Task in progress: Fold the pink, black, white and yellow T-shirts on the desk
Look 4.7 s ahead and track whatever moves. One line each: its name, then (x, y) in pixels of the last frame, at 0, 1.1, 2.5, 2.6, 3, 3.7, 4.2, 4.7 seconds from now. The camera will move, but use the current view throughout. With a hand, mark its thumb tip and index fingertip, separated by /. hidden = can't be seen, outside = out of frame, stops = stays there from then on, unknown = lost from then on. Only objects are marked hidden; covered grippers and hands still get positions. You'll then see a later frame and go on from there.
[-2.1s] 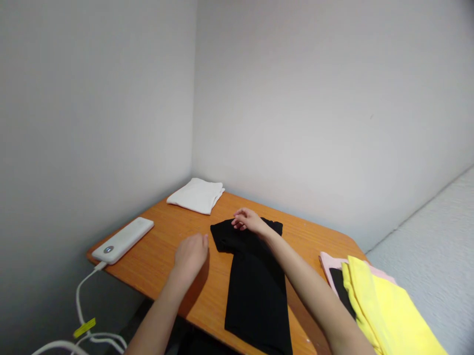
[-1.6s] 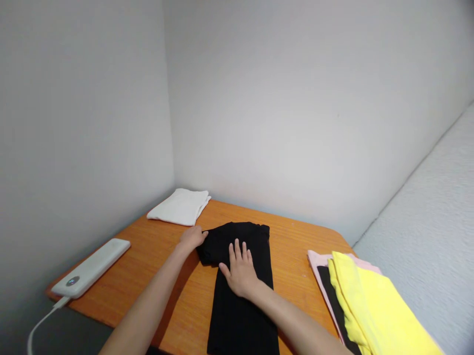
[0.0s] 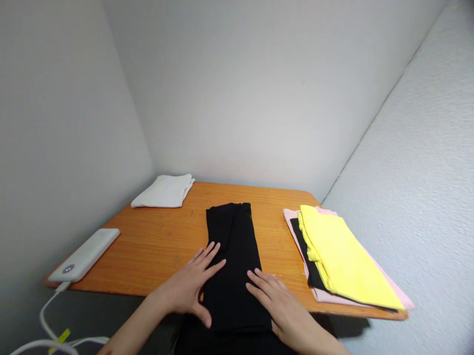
black T-shirt: (233, 264) (260, 251) hidden hidden hidden (342, 254) stops
white T-shirt: (164, 191) (164, 191) (164, 190) (164, 192) (220, 247) (226, 252) (241, 252) (247, 258)
left hand: (210, 323)/(228, 261) (252, 234)/(247, 232) (190, 202)/(184, 198) (190, 205)/(184, 203) (192, 222)/(188, 222) (232, 292)/(239, 283) (184, 252)/(182, 255) (193, 261)/(191, 267)
right hand: (276, 317)/(246, 286) (288, 242)/(290, 242) unknown

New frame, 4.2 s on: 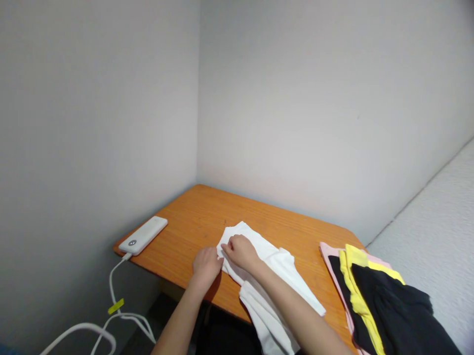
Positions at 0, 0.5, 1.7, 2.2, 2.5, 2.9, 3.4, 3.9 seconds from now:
white T-shirt: (270, 276) (274, 308) hidden (325, 251) (301, 246) (283, 242) (264, 235) (262, 230)
left hand: (220, 257)/(216, 259) (230, 269)/(228, 273) (261, 237)/(257, 246) (190, 118)/(188, 119) unknown
right hand: (225, 248)/(230, 251) (235, 255)/(239, 259) (325, 238)/(325, 247) outside unknown

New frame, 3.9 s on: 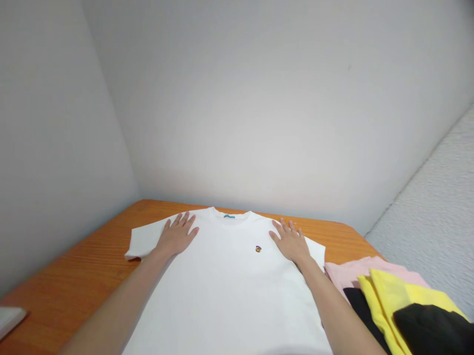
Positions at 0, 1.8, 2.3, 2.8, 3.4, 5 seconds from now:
white T-shirt: (228, 286) (230, 333) (190, 325) outside outside outside
right hand: (270, 234)/(274, 222) (307, 222)/(311, 221) (237, 182)/(240, 185) (176, 224)/(183, 218) (216, 302)/(226, 267) (204, 235)/(209, 227)

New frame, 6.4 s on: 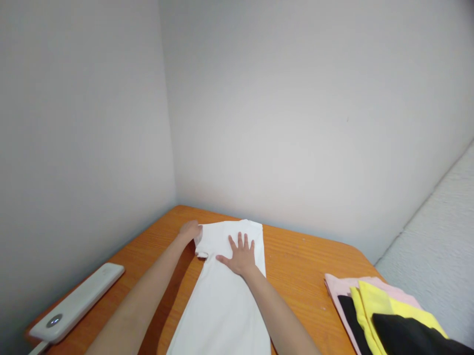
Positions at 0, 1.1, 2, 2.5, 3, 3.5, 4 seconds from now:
white T-shirt: (224, 291) (221, 337) outside outside outside (241, 306) outside
left hand: (204, 228)/(201, 225) (207, 285)/(211, 263) (181, 330)/(182, 327) unknown
right hand: (220, 256)/(231, 237) outside outside outside outside (278, 324)/(290, 346) outside

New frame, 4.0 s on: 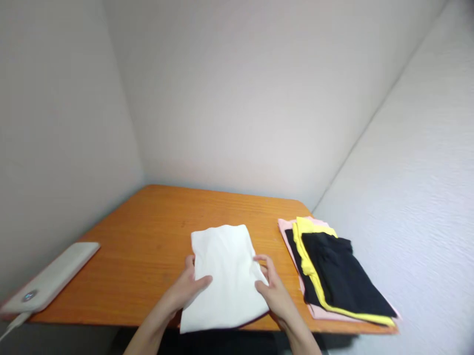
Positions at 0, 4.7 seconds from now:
black T-shirt: (341, 273) (127, 327)
white T-shirt: (224, 278) (87, 228)
right hand: (260, 284)/(254, 264) (149, 274)/(141, 282)

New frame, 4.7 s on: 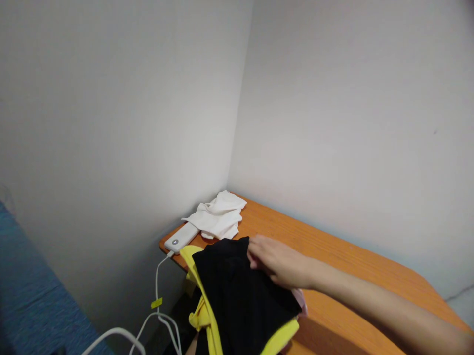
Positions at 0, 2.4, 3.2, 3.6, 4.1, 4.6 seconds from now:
pink T-shirt: hidden (305, 293) outside outside outside outside
right hand: (259, 262)/(256, 265) (318, 259)/(308, 258) unknown

